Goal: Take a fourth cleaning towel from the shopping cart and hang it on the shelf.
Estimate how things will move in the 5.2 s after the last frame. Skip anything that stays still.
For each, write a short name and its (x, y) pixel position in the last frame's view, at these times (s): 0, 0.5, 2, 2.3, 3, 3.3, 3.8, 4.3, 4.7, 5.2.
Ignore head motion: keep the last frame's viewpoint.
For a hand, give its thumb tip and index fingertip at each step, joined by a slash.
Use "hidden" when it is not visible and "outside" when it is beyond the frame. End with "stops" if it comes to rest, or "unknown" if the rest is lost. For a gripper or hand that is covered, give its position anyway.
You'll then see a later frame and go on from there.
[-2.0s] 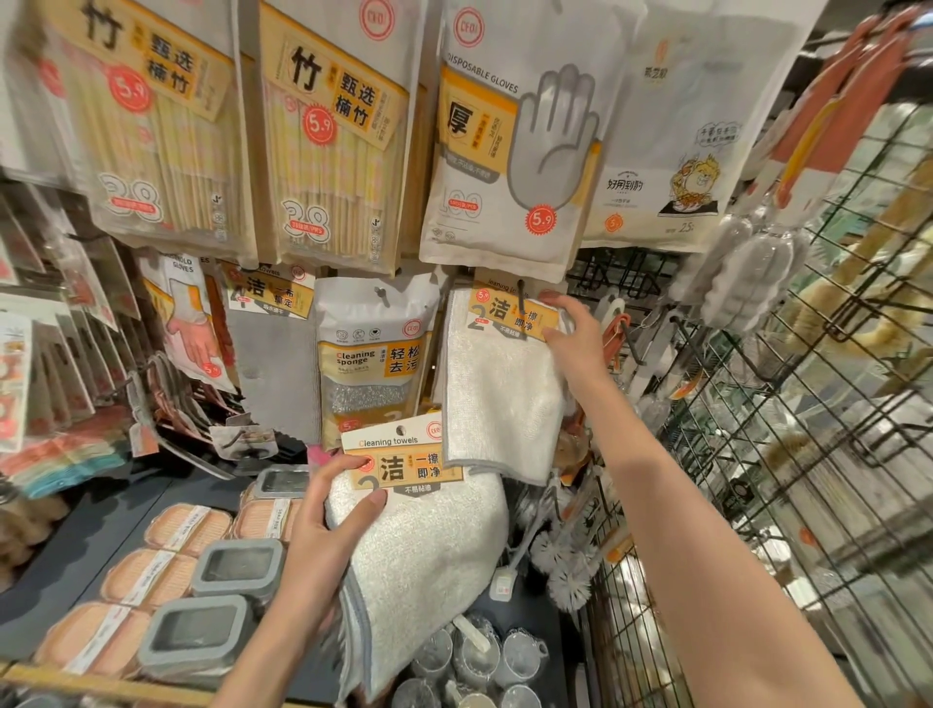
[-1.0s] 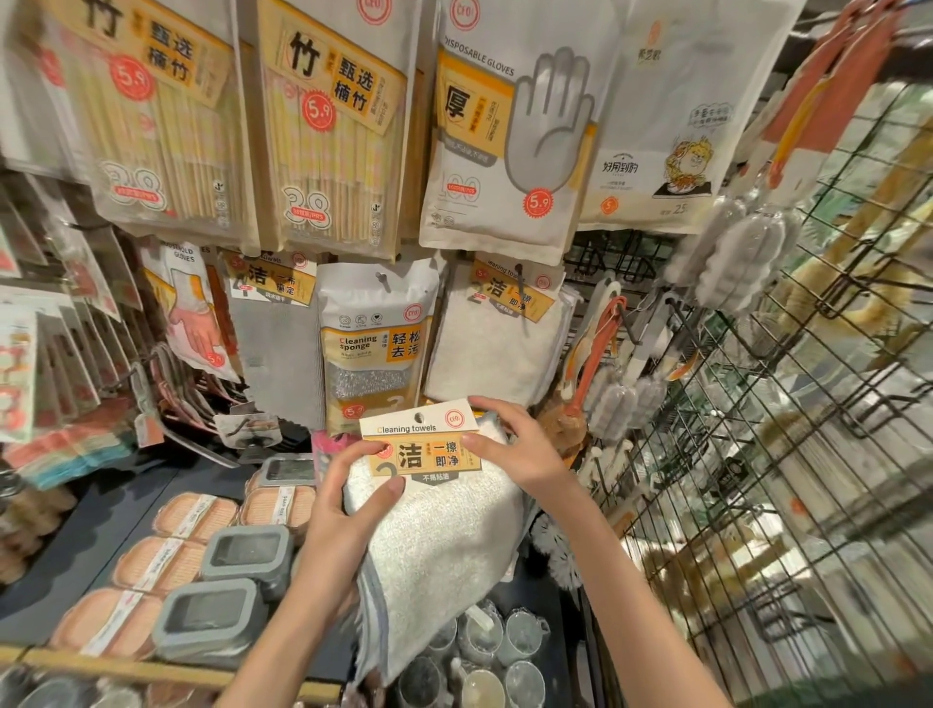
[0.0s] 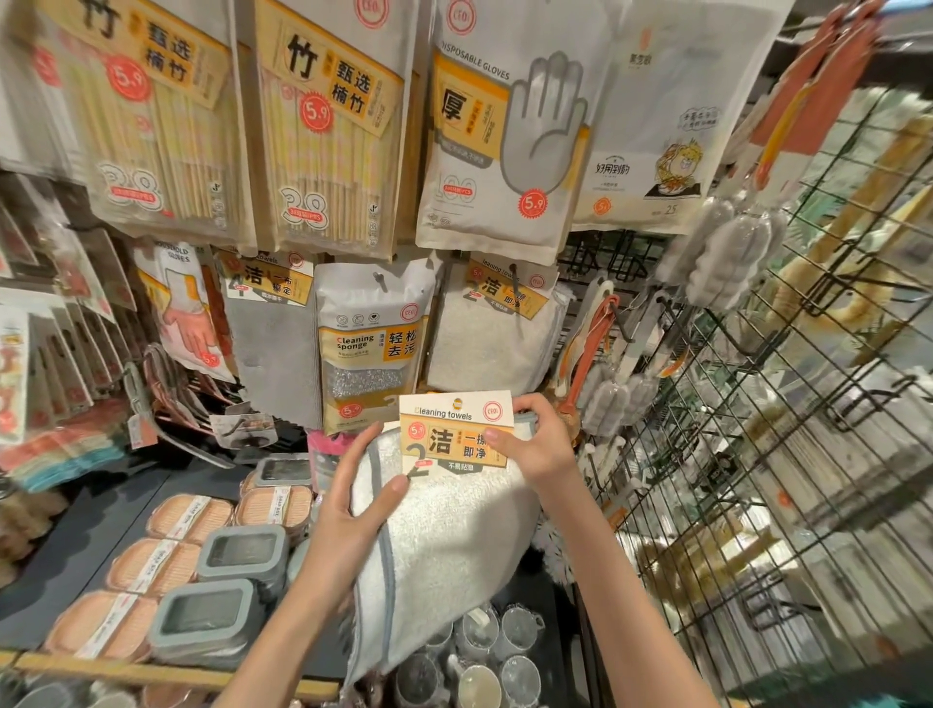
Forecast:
white cleaning towel pack: (455, 518) (489, 438) (511, 379) (512, 359) (509, 333) (504, 321) stops
white cleaning towel pack: hidden (391, 523) (415, 505) (421, 499) (426, 506) (434, 504) (442, 502) (443, 496) (443, 491) (463, 478)
left hand: (408, 478)/(381, 421) (405, 465)/(373, 413) (405, 453)/(371, 404) (397, 450)/(370, 406) (400, 465)/(371, 417) (405, 464)/(377, 413) (417, 460)/(390, 413) (422, 458)/(385, 394) (427, 453)/(380, 400) (406, 445)/(388, 418)
right hand: (484, 435)/(502, 416) (522, 372)/(539, 350) (542, 327)/(557, 306) (538, 319)/(530, 294) (522, 323)/(530, 278) (517, 337)/(526, 292) (461, 411)/(464, 384) (463, 430)/(471, 387) (455, 434)/(470, 374) (489, 414)/(505, 360)

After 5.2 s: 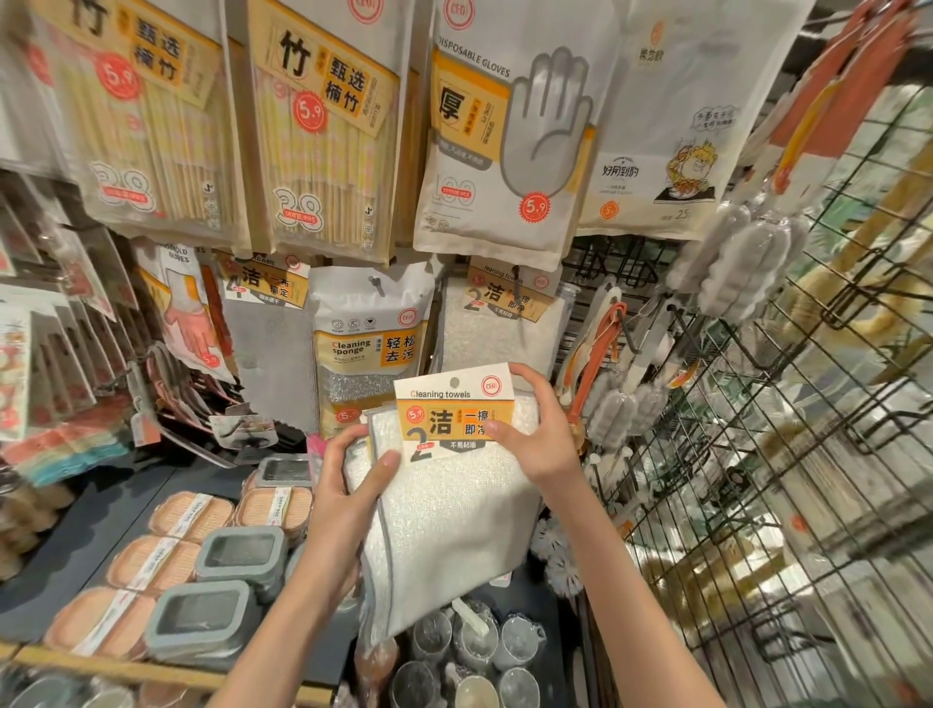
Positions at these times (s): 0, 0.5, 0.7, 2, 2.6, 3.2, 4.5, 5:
white cleaning towel pack: (455, 493) (477, 461) (484, 450) (500, 406) (500, 359) (501, 337) stops
white cleaning towel pack: hidden (383, 527) (390, 523) (403, 516) (406, 513) (418, 517) (441, 524) (475, 481)
left hand: (397, 457)/(379, 428) (400, 459)/(380, 442) (398, 463)/(377, 440) (378, 467)/(361, 445) (373, 473)/(355, 451) (383, 474)/(365, 445) (413, 471)/(379, 441) (395, 472)/(375, 432)
right hand: (485, 425)/(503, 370) (512, 391)/(538, 336) (520, 371)/(546, 314) (540, 341)/(537, 320) (532, 332)/(530, 296) (489, 384)/(498, 343) (478, 460)/(496, 401) (521, 407)/(533, 368)

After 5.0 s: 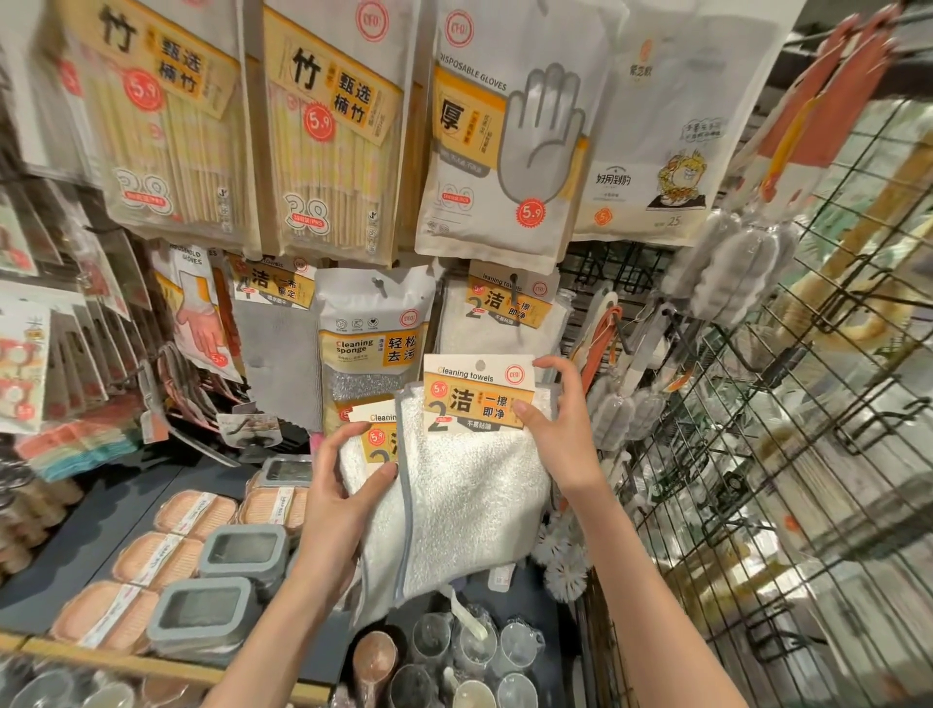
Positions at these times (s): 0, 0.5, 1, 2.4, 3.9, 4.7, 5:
white cleaning towel pack: (471, 474) (489, 408) (495, 389) (495, 315) (495, 315) (495, 315) hidden
white cleaning towel pack: (379, 518) (393, 506) (398, 499) (418, 490) (447, 494) (487, 436) (490, 410)
left hand: (394, 465)/(375, 425) (394, 456)/(372, 415) (392, 452)/(371, 411) (388, 467)/(359, 415) (392, 445)/(359, 411) (365, 447)/(358, 413) (356, 447)/(363, 422)
right hand: (516, 405)/(528, 367) (541, 353)/(548, 323) (544, 345)/(545, 325) (479, 389)/(492, 352) (484, 441)/(496, 389) (529, 379)/(550, 332) (533, 351)/(558, 304)

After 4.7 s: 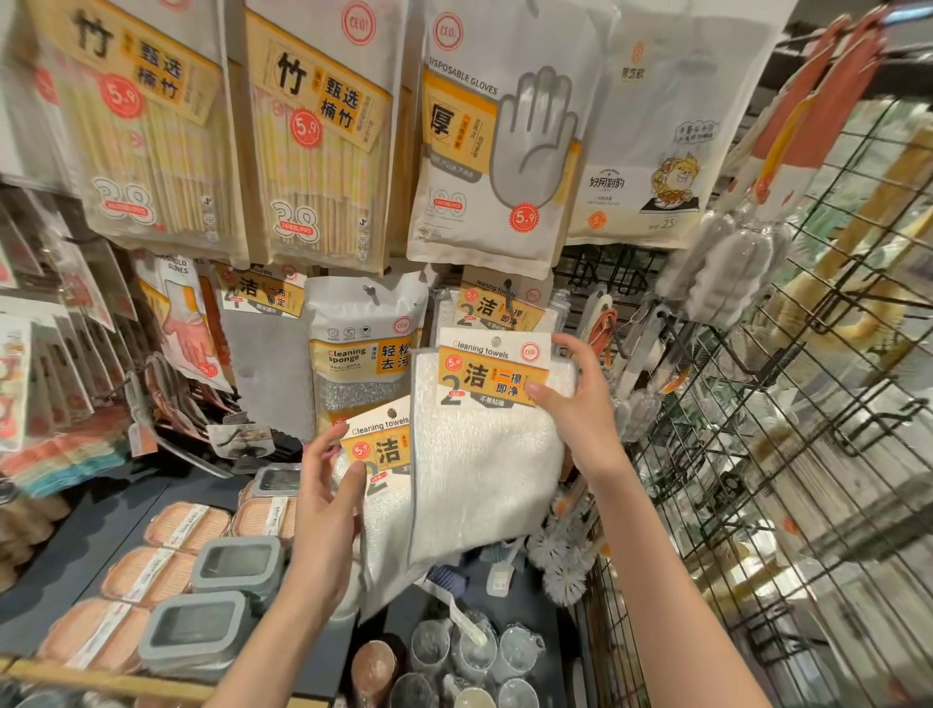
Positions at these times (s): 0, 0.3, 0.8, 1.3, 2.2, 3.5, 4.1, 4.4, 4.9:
white cleaning towel pack: (484, 445) (486, 418) (489, 410) (492, 391) (494, 363) (494, 363) hidden hidden hidden
white cleaning towel pack: (385, 504) (389, 504) (392, 508) (392, 502) (405, 501) (494, 399) (497, 369) (498, 361) (474, 351)
left hand: (359, 459)/(351, 425) (351, 459)/(357, 434) (338, 466)/(346, 440) (328, 470)/(334, 444) (335, 476)/(342, 449) (461, 344)/(474, 317) (473, 353)/(472, 298) (479, 369)/(466, 306) (433, 459)/(416, 407)
right hand: (526, 386)/(546, 338) (529, 357)/(553, 310) (536, 351)/(543, 335) (534, 343)/(522, 325) (491, 382)/(501, 350) (540, 354)/(535, 322) (528, 349)/(525, 311) (524, 361)/(530, 320) (469, 448)/(483, 403)

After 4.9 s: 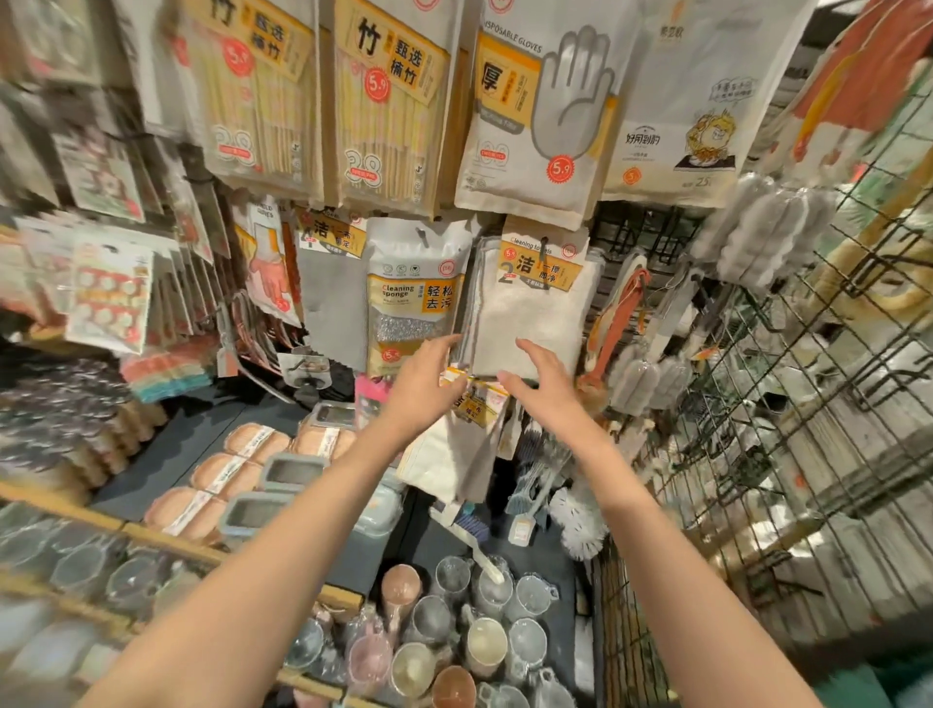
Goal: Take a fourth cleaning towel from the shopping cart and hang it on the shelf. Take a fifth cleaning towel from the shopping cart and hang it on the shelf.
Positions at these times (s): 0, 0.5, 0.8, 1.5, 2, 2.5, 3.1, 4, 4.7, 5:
left hand: (466, 378)/(456, 335) (112, 587)/(74, 532) outside unknown
right hand: (497, 371)/(515, 338) (144, 580)/(154, 504) outside unknown

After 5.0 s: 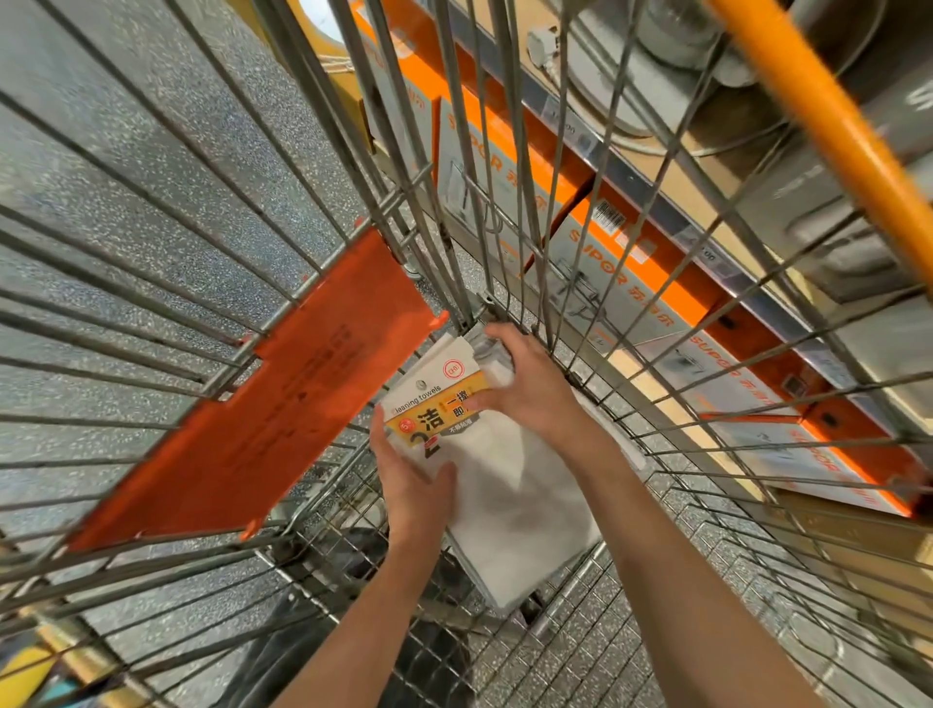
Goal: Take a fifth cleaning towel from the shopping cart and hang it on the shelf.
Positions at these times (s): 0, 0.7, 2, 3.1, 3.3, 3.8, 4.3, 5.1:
stack of white cleaning towel packs: (500, 470) (492, 479) (491, 493) (519, 505) (680, 644) hidden hidden hidden
left hand: (449, 464)/(381, 402) (446, 482)/(377, 419) (441, 483)/(379, 425) (459, 475)/(400, 366) (574, 530)/(532, 332) unknown
right hand: (460, 403)/(479, 330) (451, 416)/(470, 340) (450, 430)/(473, 361) (504, 455)/(577, 392) (801, 594)/outside unknown

